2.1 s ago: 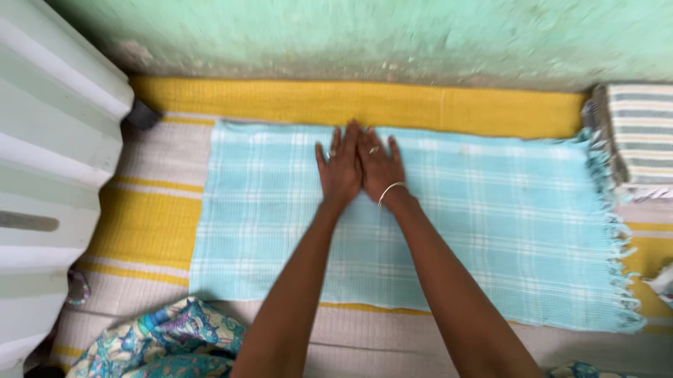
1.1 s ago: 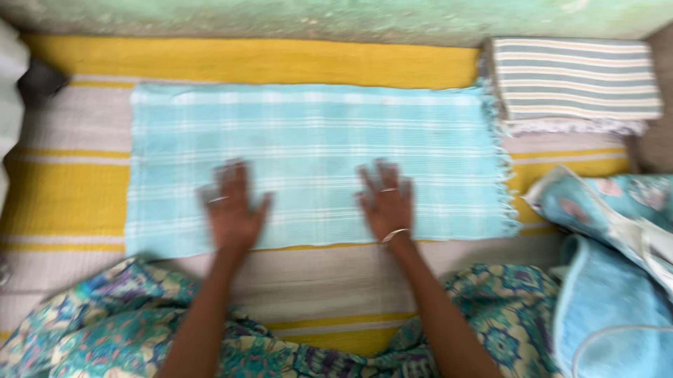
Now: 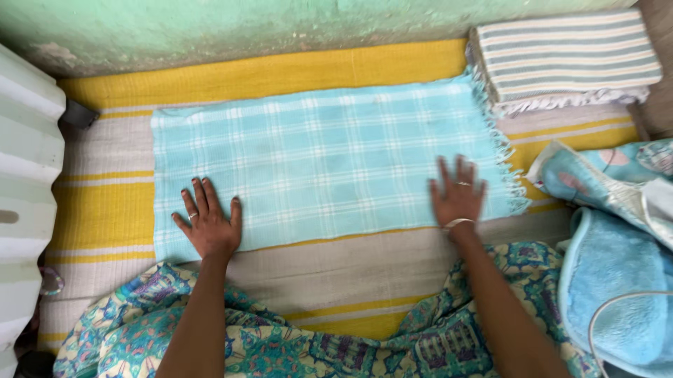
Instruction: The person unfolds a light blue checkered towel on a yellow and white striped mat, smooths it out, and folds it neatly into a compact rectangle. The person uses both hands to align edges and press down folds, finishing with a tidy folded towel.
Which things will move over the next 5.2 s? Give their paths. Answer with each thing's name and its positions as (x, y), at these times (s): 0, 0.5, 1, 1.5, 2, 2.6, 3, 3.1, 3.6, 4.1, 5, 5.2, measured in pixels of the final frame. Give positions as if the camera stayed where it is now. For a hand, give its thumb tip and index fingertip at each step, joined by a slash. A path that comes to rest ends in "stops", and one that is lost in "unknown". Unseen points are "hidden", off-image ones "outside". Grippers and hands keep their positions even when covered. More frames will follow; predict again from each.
light blue checkered towel: (331, 166) (331, 166) (331, 166) (335, 165) (313, 152) (332, 120) (324, 184) (327, 176) (319, 177) (319, 176) (331, 174) (327, 171)
left hand: (233, 202)/(202, 181) (390, 176)/(370, 146) (208, 150)/(180, 130) (182, 134)/(178, 109) (115, 105)/(96, 89) (74, 211)/(102, 196) (132, 287)/(166, 255) (158, 264)/(170, 247) (234, 252)/(233, 222) (187, 288)/(179, 278) (208, 285)/(189, 281) (322, 215)/(306, 194)
right hand: (425, 183)/(435, 157) (452, 187)/(464, 163) (447, 172)/(459, 155) (436, 100)/(437, 84) (458, 77)/(467, 58) (516, 166)/(500, 151) (493, 230)/(475, 222) (453, 217)/(442, 205) (360, 213)/(362, 184) (478, 237)/(464, 222) (413, 176)/(426, 151) (424, 182)/(438, 156)

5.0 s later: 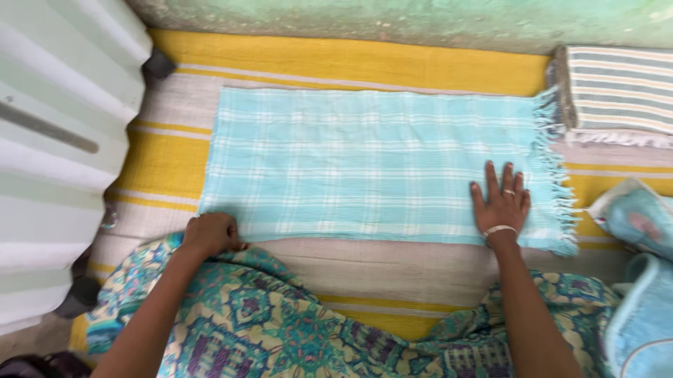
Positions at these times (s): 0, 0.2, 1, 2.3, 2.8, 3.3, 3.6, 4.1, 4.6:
left hand: (247, 248)/(231, 240) (366, 204)/(355, 180) (253, 182)/(217, 170) (255, 113)/(234, 89) (260, 110)/(236, 90) (219, 164)/(202, 146) (217, 161)/(200, 152) (232, 198)/(197, 198) (236, 223)/(232, 201)
right hand: (466, 183)/(484, 160) (476, 191)/(496, 167) (344, 196)/(355, 162) (462, 114)/(486, 91) (419, 113)/(428, 91) (336, 207)/(328, 178) (350, 237)/(349, 219) (462, 239)/(457, 221) (488, 248)/(451, 225)

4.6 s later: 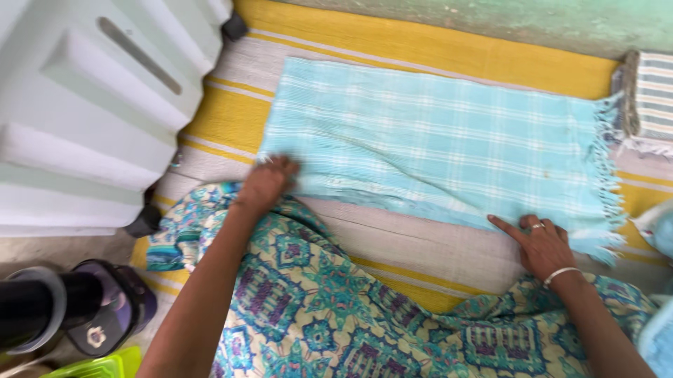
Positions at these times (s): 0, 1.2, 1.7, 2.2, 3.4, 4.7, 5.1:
left hand: (288, 185)/(288, 164) (269, 185)/(253, 174) (258, 180)/(254, 168) (292, 176)/(280, 167) (402, 167)/(392, 136) (400, 210)/(396, 207) (417, 204)/(407, 172)
right hand: (529, 244)/(493, 217) (521, 243)/(503, 212) (431, 205)/(426, 187) (334, 149)/(332, 121) (462, 173)/(481, 151) (440, 219)/(442, 218) (449, 204)/(468, 183)

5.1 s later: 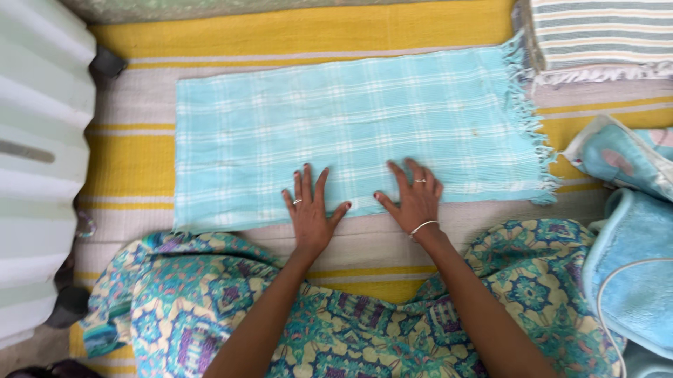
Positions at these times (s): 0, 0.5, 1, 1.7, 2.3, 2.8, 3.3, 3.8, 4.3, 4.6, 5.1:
left hand: (349, 205)/(329, 175) (352, 212)/(342, 166) (352, 205)/(350, 166) (351, 207)/(351, 168) (353, 208)/(353, 169) (351, 208)/(352, 168) (350, 204)/(350, 166) (350, 205)/(350, 166) (351, 210)/(341, 173) (345, 206)/(332, 163) (410, 141)/(383, 111)
right hand: (382, 195)/(394, 168) (347, 175)/(343, 148) (432, 139)/(459, 110) (495, 84)/(499, 84) (491, 52)/(492, 50) (424, 90)/(443, 60) (466, 113)/(488, 89) (440, 153)/(451, 128) (331, 171)/(330, 152) (448, 152)/(465, 128) (476, 155)/(494, 133)

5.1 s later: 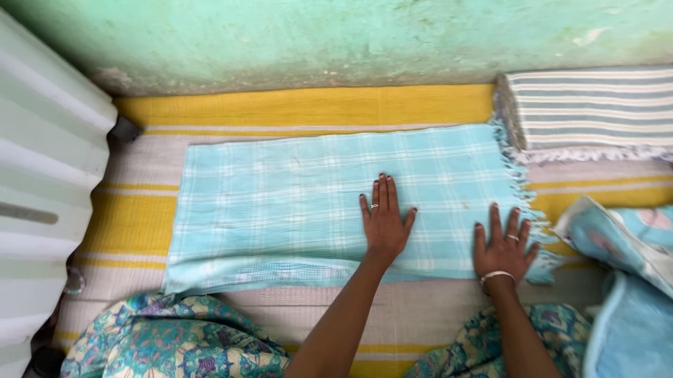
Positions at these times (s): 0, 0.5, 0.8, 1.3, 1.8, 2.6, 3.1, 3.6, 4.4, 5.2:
left hand: (411, 208)/(384, 176) (226, 242)/(183, 247) (228, 243)/(188, 245) (278, 187)/(263, 159) (287, 164)/(262, 145) (302, 158)/(282, 130) (314, 200)/(297, 171) (266, 278)/(228, 241) (308, 266)/(289, 261) (184, 275)/(158, 274)
right hand: (478, 225)/(497, 204) (471, 222)/(495, 199) (273, 220)/(274, 191) (326, 152)/(342, 127) (301, 163)/(307, 136) (361, 153)/(368, 129) (349, 195)/(354, 167) (435, 242)/(469, 217) (312, 262)/(308, 234) (478, 251)/(499, 227)

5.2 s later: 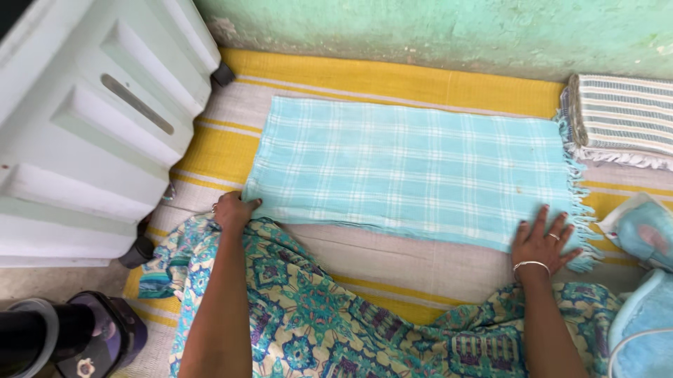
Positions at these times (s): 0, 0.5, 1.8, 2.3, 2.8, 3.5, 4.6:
light blue checkered towel: (412, 172) (445, 177) (455, 168) (464, 171) (533, 175) (532, 176) (510, 175)
left hand: (263, 200)/(242, 197) (327, 160)/(325, 162) (376, 192)/(375, 165) (385, 167)/(404, 139) (546, 246)/(568, 207) (439, 209)/(490, 191) (401, 215)/(423, 199)
right hand: (521, 221)/(545, 203) (450, 215)/(461, 193) (382, 181)/(376, 184) (411, 176)/(412, 171) (574, 211)/(591, 198) (605, 214)/(607, 210) (569, 229)/(568, 221)

